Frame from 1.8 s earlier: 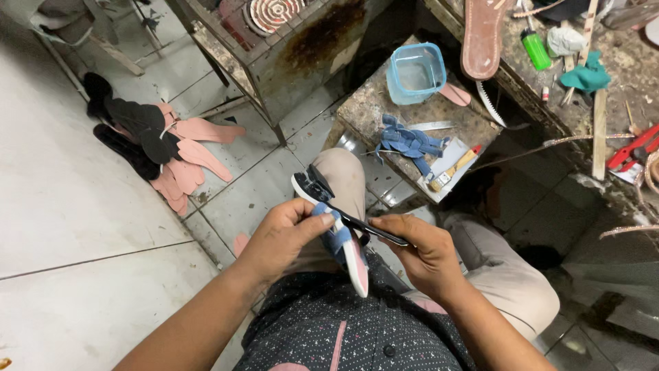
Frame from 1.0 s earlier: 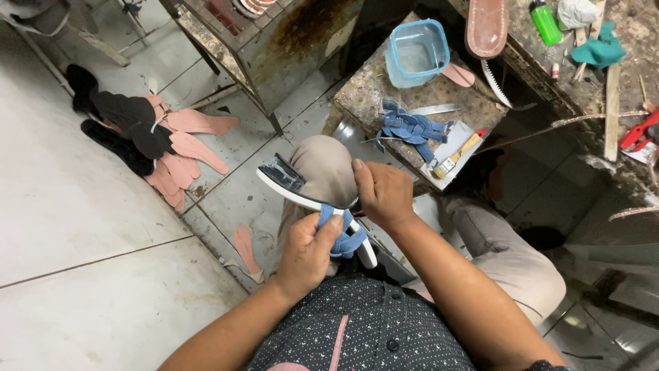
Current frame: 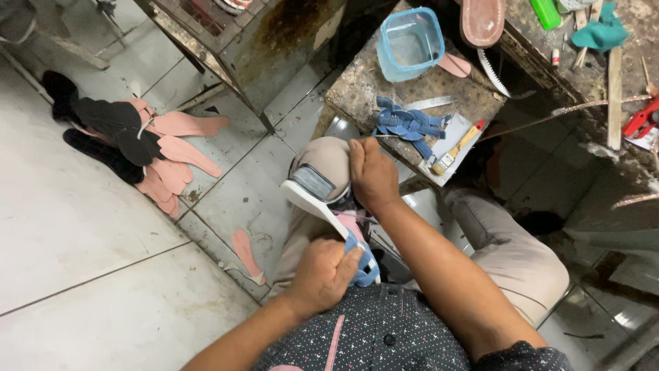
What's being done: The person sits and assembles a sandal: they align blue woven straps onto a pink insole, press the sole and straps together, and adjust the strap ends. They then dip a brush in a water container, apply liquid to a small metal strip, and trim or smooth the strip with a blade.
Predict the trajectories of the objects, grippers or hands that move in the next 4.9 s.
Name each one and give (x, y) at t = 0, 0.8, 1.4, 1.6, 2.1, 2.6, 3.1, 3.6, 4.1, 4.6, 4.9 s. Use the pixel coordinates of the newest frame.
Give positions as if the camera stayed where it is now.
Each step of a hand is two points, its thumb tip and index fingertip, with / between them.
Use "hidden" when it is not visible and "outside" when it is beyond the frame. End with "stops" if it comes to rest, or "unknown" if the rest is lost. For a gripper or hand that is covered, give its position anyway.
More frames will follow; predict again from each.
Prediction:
pink and white insole: (338, 225) (397, 208) (328, 241) (356, 204) (341, 202) (314, 210) (288, 203) (376, 238) (387, 207) (347, 184) (345, 183)
black outsole: (332, 194) (337, 235) (343, 276) (355, 275) (356, 245) (351, 249) (332, 267) (350, 287) (369, 291) (356, 270) (354, 270)
blue woven strap: (361, 264) (364, 213) (330, 215) (365, 217) (338, 203) (301, 202) (269, 202) (340, 237) (358, 214) (322, 185) (320, 188)
dark metal strip: hidden hidden hidden hidden hidden hidden (314, 221) (373, 194) (437, 165) (508, 132) (480, 99)
blue woven strap: (408, 123) (408, 123) (408, 123) (408, 123) (408, 123) (408, 123) (408, 123) (408, 123) (408, 123) (408, 123) (414, 110)
left hand: (362, 251)/(345, 264) (307, 193)/(338, 192) (359, 238)/(343, 221) (383, 235)/(366, 225) (358, 215)/(348, 216) (316, 206)/(308, 189) (296, 216)/(309, 229) (347, 260)/(348, 246) (380, 243)/(382, 233) (343, 213)/(358, 207) (351, 225)/(361, 215)
right hand: (352, 145)/(356, 148) (403, 281)/(390, 248) (363, 197)/(356, 188) (378, 183)/(378, 183) (366, 204)/(362, 201) (365, 231)/(361, 212) (346, 298)/(351, 242) (366, 287)/(373, 243) (398, 273)/(405, 253) (546, 142)/(536, 140) (491, 101)/(483, 102)

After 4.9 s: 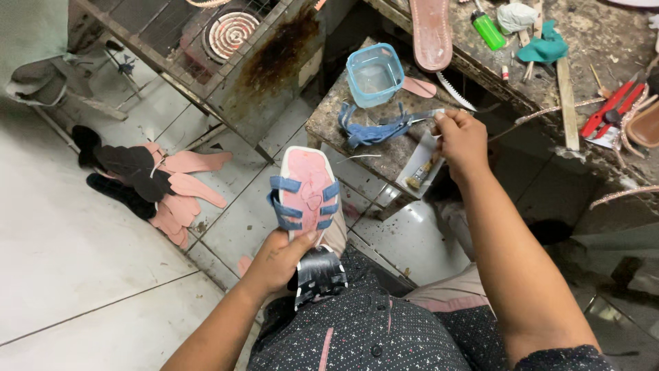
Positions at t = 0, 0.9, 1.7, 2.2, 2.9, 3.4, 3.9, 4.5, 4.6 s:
pink and white insole: (308, 198) (345, 188) (359, 215) (361, 206) (343, 178) (361, 203) (369, 228) (389, 215) (382, 204)
black outsole: (319, 276) (333, 290) (348, 315) (340, 316) (351, 302) (331, 309) (334, 330) (352, 327) (360, 321)
blue woven strap: (285, 203) (325, 179) (344, 213) (335, 198) (382, 191) (385, 194) (349, 223) (360, 208) (354, 201)
left hand: (314, 234)/(326, 226) (351, 213)/(365, 221) (353, 257)/(371, 250) (360, 253)/(376, 245) (354, 239)/(370, 231) (359, 227)/(383, 260) (365, 257)/(382, 264) (375, 253)/(391, 254) (373, 246)/(389, 243)
right hand: (439, 116)/(435, 118) (374, 209)/(371, 191) (385, 248)/(380, 237) (394, 244)/(385, 228) (423, 210)/(424, 195) (401, 208)/(402, 197) (420, 248)/(402, 223) (442, 224)/(436, 211) (427, 244)/(427, 228)

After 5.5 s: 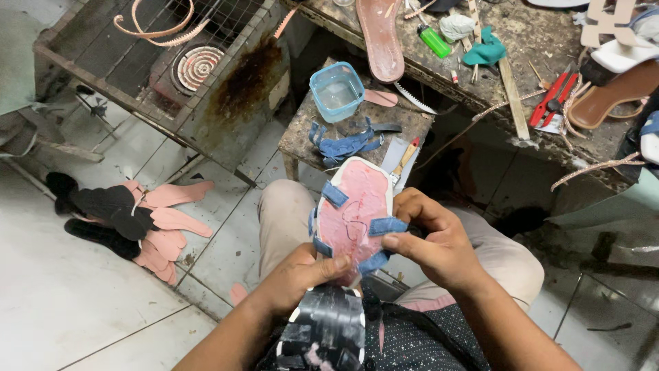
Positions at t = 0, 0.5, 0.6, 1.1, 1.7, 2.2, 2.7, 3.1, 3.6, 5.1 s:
pink and white insole: (352, 218) (339, 206) (335, 211) (328, 201) (296, 211) (340, 204) (302, 246) (299, 242) (319, 255) (370, 241)
black outsole: (323, 330) (334, 320) (340, 323) (323, 319) (279, 272) (242, 262) (202, 201) (216, 172) (266, 191) (174, 194)
blue woven strap: (355, 232) (316, 220) (313, 226) (311, 217) (323, 223) (324, 180) (316, 225) (325, 229) (334, 235) (410, 256)
left hand: (347, 256)/(363, 261) (325, 248)/(331, 247) (327, 255)/(336, 261) (321, 238)/(317, 243) (282, 232)/(295, 244) (241, 202)/(252, 181) (238, 204)/(249, 194) (233, 182)/(243, 202) (280, 218)/(249, 189) (195, 202)/(210, 184)
right hand: (386, 243)/(396, 232) (353, 231)/(366, 230) (352, 235)/(363, 233) (336, 223)/(355, 221) (328, 225)/(339, 216) (367, 203)/(358, 186) (330, 275)/(323, 248) (333, 277)/(326, 256) (344, 284)/(337, 277) (410, 310)/(402, 281)

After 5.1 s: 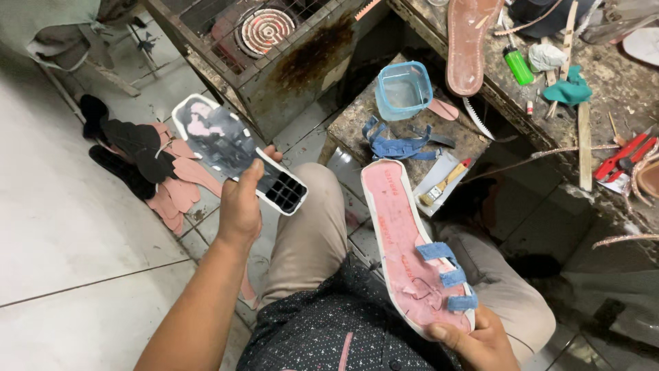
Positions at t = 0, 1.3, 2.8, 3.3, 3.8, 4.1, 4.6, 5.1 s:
pink and white insole: (410, 250) (498, 306) (457, 247) (500, 256) (483, 251) (458, 244) (533, 259) (511, 258)
black outsole: (237, 153) (616, 293) outside hidden hidden hidden hidden outside
blue woven strap: (449, 276) outside (489, 286) (510, 307) (565, 288) (494, 303) (486, 313) (505, 349)
left hand: (255, 166)/(271, 152) (488, 308)/(499, 293) (468, 265)/(470, 243) (500, 283)/(504, 263) (481, 276)/(483, 264) (457, 274)/(461, 259) (479, 305)/(487, 282) (459, 303)/(470, 290)
right hand: (439, 331)/(433, 299) (605, 314)/(600, 278) outside (517, 302)/(510, 284) (484, 318)/(501, 320) (487, 311)/(496, 304) (470, 320)/(470, 324) (505, 364)/(498, 351)

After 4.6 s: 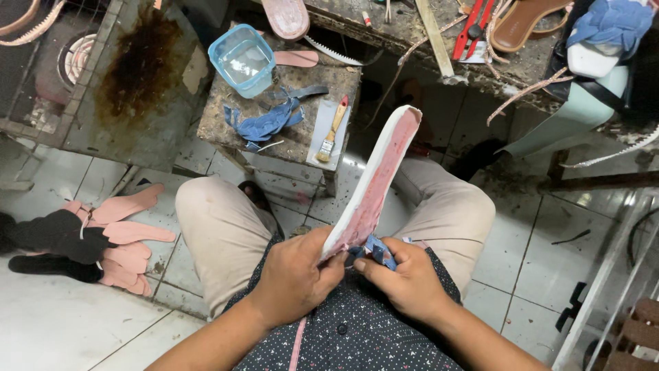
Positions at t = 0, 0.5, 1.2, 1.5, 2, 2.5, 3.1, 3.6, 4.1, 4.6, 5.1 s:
pink and white insole: (372, 188) (368, 191) outside outside outside hidden hidden hidden hidden hidden hidden
blue woven strap: (375, 251) (380, 285) (641, 238) outside (588, 213) (318, 230) (237, 230) (234, 255) (205, 240) (220, 213) (176, 221)
left hand: (344, 257)/(340, 231) (338, 258)/(343, 241) (339, 224)/(333, 184) (317, 223)/(311, 191) (321, 228)/(318, 202) (311, 259)/(319, 229) (236, 232)/(245, 222) (234, 246)/(246, 253) (185, 224)/(206, 214) (235, 246)/(187, 182) (179, 223)/(167, 189)
right hand: (361, 267)/(366, 269) (382, 300)/(377, 289) outside outside (644, 199)/(645, 192) (365, 196)/(341, 186) (263, 227)/(258, 201) (259, 197)/(259, 194) (272, 212)/(268, 200) (226, 237)/(225, 222) (217, 246)/(198, 218)

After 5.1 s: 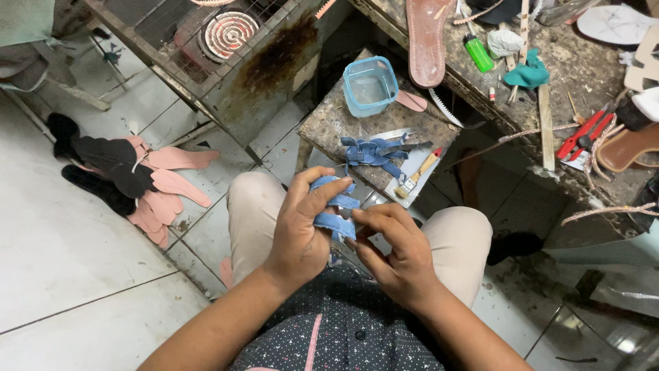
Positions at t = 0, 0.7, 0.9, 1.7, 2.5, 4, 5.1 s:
blue woven strap: (336, 209) (291, 213) (305, 223) (308, 223) (267, 241) (271, 221) (284, 224)
left hand: (333, 211)/(349, 182) (280, 171)/(286, 139) (303, 188)/(305, 156) (333, 217)/(333, 218) (278, 223)/(279, 222) (285, 194)/(288, 196) (307, 208)/(311, 211)
right hand: (356, 243)/(357, 215) (365, 234)/(366, 244) (351, 233)/(339, 223) (351, 210)/(345, 201) (389, 113)/(404, 96) (367, 113)/(375, 80) (334, 201)/(323, 177)

